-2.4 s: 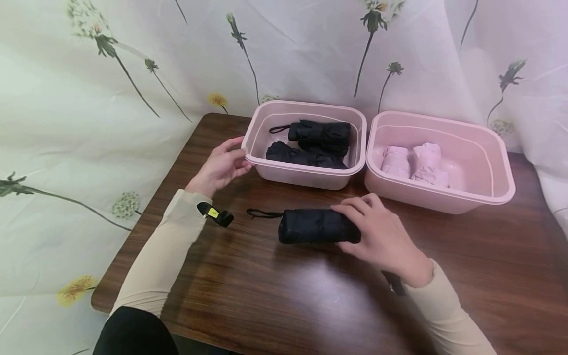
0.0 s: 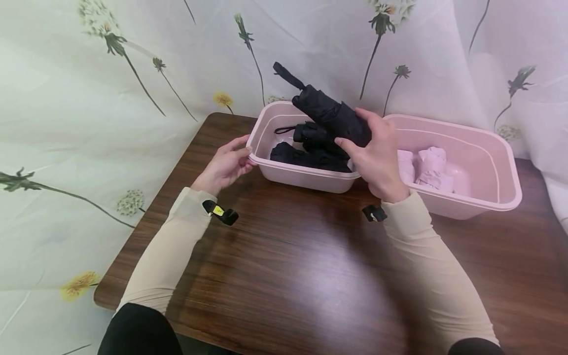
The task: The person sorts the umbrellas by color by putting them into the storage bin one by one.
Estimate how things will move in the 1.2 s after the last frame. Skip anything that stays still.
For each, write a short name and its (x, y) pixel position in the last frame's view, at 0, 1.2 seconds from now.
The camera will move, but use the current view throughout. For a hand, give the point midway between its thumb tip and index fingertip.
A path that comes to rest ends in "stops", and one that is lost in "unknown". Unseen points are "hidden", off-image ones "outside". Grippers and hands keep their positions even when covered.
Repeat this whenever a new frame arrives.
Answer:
black folded umbrella: (334, 116) (319, 144)
right hand: (333, 126) (360, 145)

